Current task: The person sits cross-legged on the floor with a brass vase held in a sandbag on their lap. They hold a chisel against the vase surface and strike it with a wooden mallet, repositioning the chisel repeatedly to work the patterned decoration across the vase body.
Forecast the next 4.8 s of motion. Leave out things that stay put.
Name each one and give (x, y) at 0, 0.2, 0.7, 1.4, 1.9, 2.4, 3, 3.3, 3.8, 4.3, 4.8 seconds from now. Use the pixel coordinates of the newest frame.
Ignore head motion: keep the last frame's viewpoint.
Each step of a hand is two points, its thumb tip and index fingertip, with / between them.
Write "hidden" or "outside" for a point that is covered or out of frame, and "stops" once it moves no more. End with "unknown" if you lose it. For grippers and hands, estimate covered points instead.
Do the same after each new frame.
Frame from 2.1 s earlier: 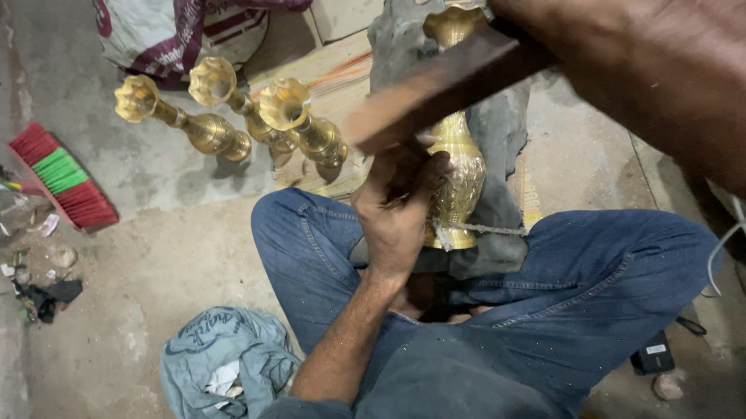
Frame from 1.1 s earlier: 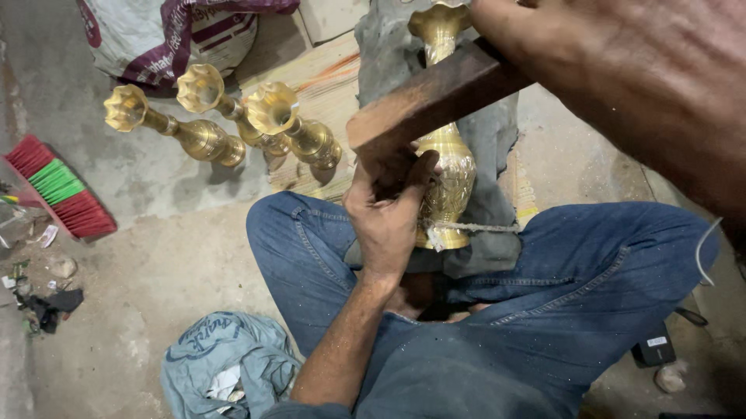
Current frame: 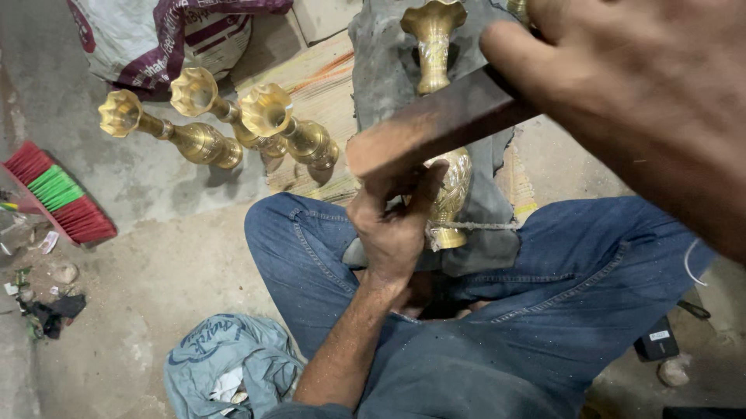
wooden mallet stick: (466, 113) (474, 118) (484, 129) (480, 157) (489, 167) (518, 165) (539, 175) (578, 81) (455, 115) (448, 135) (450, 109)
metal chisel: hidden hidden hidden hidden hidden hidden hidden (328, 187) (340, 189) (360, 186) (394, 175)
engraved brass vase: (443, 157) (443, 157) (443, 157) (443, 157) (443, 157) (443, 157) (443, 157) (443, 157) (432, 145) (429, 156) (431, 139)
left hand: (438, 171)/(418, 161) (438, 174)/(417, 162) (437, 178)/(415, 167) (431, 191)/(424, 183) (434, 202)/(416, 191) (439, 202)/(431, 191) (437, 199)/(426, 186) (342, 180)/(326, 179) (349, 187)/(342, 179) (374, 190)/(367, 179) (405, 181)/(392, 160)
right hand: (540, 85)/(533, 53) (540, 91)/(533, 52) (560, 96)/(551, 56) (564, 128)/(564, 88) (584, 146)/(583, 116) (602, 153)/(596, 117) (608, 156)/(598, 121) (576, 107)/(600, 84) (443, 177)/(464, 132) (442, 191)/(466, 128) (447, 179)/(458, 112)

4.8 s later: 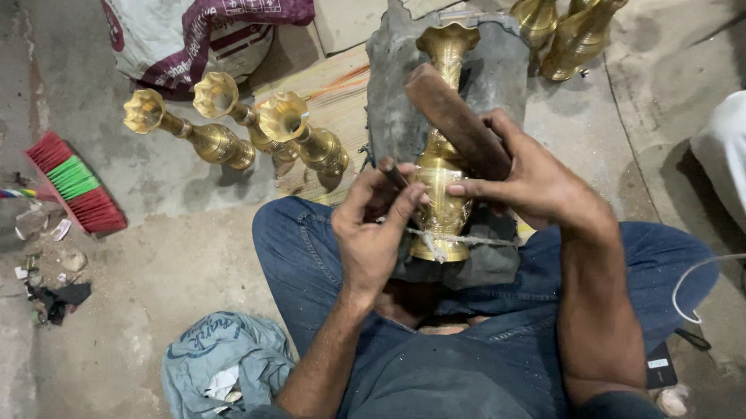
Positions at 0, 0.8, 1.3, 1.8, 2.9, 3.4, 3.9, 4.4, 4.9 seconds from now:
wooden mallet stick: (462, 126) (491, 102) (481, 135) (486, 129) (488, 144) (484, 158) (481, 138) (494, 169) (493, 184)
metal chisel: (404, 186) (419, 178) (421, 181) (423, 183) (425, 191) (426, 192) (426, 192) hidden hidden
left hand: (414, 193)/(403, 172) (437, 186)/(419, 157) (440, 193)/(422, 184) (437, 186)/(421, 169) (441, 196)/(422, 184) (442, 201)/(424, 182) (442, 207)/(427, 189) (446, 210)/(427, 197) (433, 218)/(423, 201)
right hand: (455, 194)/(470, 129) (500, 154)/(526, 113) (529, 110)/(532, 68) (554, 121)/(557, 75) (549, 132)/(550, 90) (557, 146)/(553, 109) (556, 157)/(560, 120) (559, 171)/(564, 133) (564, 173)/(565, 141)

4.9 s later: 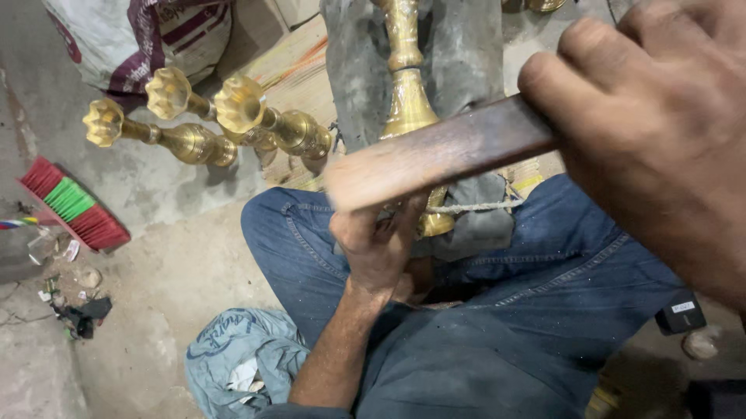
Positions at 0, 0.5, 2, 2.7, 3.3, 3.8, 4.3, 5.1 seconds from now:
wooden mallet stick: (472, 142) (479, 149) (444, 87) (543, 57) (590, 104) (601, 112) (657, 79) (580, 133)
metal chisel: hidden hidden (320, 103) (442, 120) (474, 140) (472, 141) (469, 141) (461, 153)
left hand: (420, 188)/(405, 171) (413, 204)/(402, 182) (330, 104)/(320, 90) (446, 143)/(449, 112) (472, 163)/(477, 122) (474, 167)/(476, 123) (470, 167)/(470, 124) (457, 179)/(457, 141)
right hand: (551, 118)/(544, 79) (552, 130)/(554, 98) (437, 158)/(458, 81) (504, 119)/(551, 90) (580, 126)/(616, 96) (596, 133)/(622, 125) (576, 136)/(616, 121) (578, 134)/(610, 123)

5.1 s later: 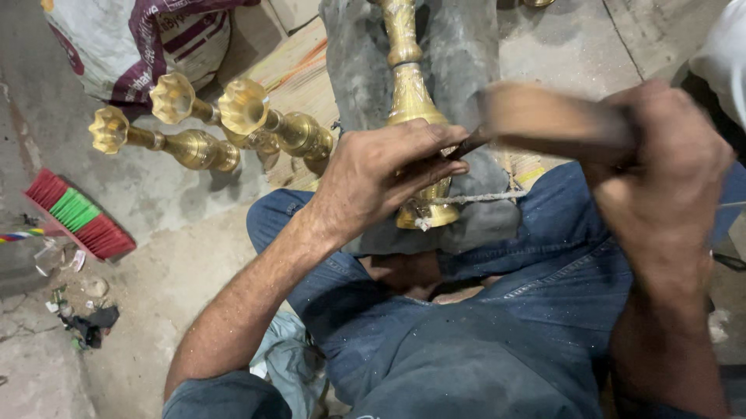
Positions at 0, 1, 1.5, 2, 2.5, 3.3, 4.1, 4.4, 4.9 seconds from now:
wooden mallet stick: (577, 126) (577, 122) (546, 134) (556, 135) (640, 118) (537, 155) (425, 111) (448, 107) (436, 99)
metal chisel: (460, 150) (443, 161) (433, 167) (438, 165) (446, 168) hidden (336, 175) (341, 166) (333, 158)
engraved brass vase: (413, 105) (413, 105) (413, 105) (413, 105) (413, 105) (413, 105) (417, 135) (413, 128) (403, 125)
left hand: (457, 175)/(456, 139) (447, 179)/(450, 148) (447, 179)/(454, 142) (447, 185)/(448, 155) (439, 190)/(446, 152) (428, 196)/(431, 166) (346, 159)/(334, 148) (352, 150)/(343, 140) (342, 151)/(331, 136)
right hand: (574, 127)/(606, 114) (581, 148)/(584, 113) (571, 140)/(598, 110) (587, 138)/(606, 115) (570, 147)/(595, 126) (555, 142)/(576, 112) (420, 174)/(456, 108) (454, 168)/(464, 112) (435, 175)/(452, 97)

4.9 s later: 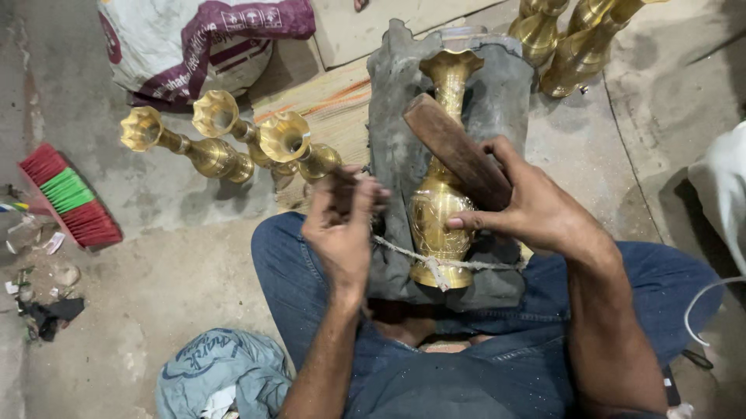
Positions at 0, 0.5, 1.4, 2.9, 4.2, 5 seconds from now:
wooden mallet stick: (460, 155) (527, 75) (685, 143) (596, 133) (587, 94) (621, 60)
metal chisel: (356, 189) (432, 133) (512, 157) (499, 152) (478, 145) (471, 147)
left hand: (366, 184)/(357, 168) (450, 148)/(446, 113) (510, 177)/(535, 149) (498, 173)/(514, 138) (474, 166)/(488, 143) (469, 165)/(481, 131)
right hand: (449, 223)/(473, 155) (545, 129)/(564, 87) (609, 173)/(645, 169) (602, 165)/(622, 151) (593, 135)/(608, 107) (599, 118)/(615, 99)

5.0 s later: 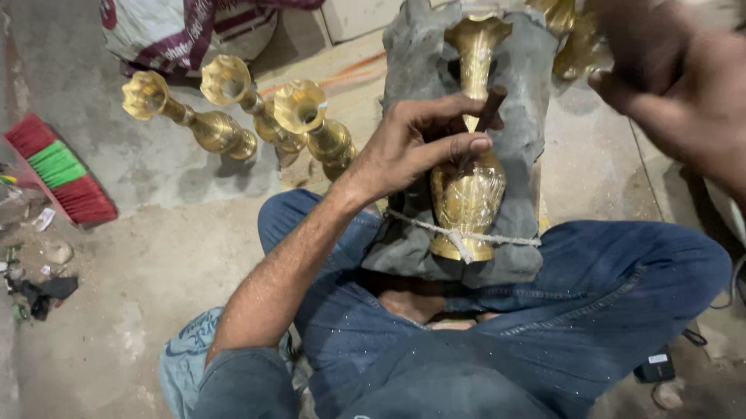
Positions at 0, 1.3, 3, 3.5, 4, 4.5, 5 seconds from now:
wooden mallet stick: (635, 41) (617, 28) (435, 71) (421, 48) (395, 6) (452, 53) (455, 27)
metal chisel: (483, 126) (460, 132) (434, 153) (424, 138) (421, 134) (427, 129) (428, 121)
left hand: (480, 144)/(493, 110) (460, 153)/(470, 122) (441, 147)/(426, 146) (443, 139)/(429, 142) (435, 132)/(419, 143) (443, 132)/(430, 133) (443, 128)/(432, 118)
right hand: (609, 101)/(626, 82) (582, 78)/(584, 56) (487, 26)/outside outside (512, 14)/(513, 6) (534, 23)/(537, 2) (545, 37)/(537, 8)

